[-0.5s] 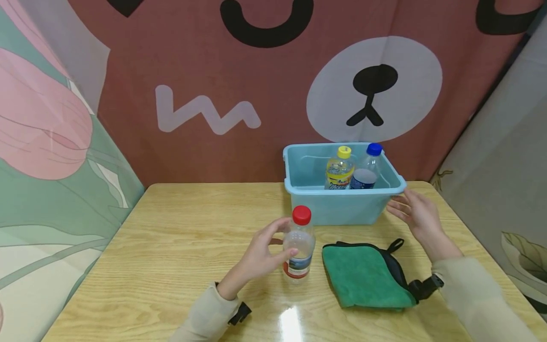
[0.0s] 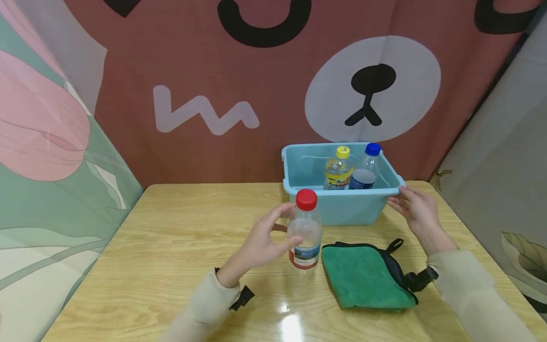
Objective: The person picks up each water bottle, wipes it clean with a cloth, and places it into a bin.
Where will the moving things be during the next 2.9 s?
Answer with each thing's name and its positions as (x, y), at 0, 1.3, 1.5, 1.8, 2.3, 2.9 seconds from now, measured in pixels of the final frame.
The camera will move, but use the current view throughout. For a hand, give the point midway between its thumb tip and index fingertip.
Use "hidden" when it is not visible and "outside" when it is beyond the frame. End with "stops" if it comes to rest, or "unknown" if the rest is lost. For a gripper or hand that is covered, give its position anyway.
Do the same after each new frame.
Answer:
clear plastic bottle with red cap: (304, 231) (306, 135) (307, 136) (307, 145) (308, 169) hidden
left hand: (303, 221) (303, 121) (304, 124) (306, 132) (310, 157) unknown

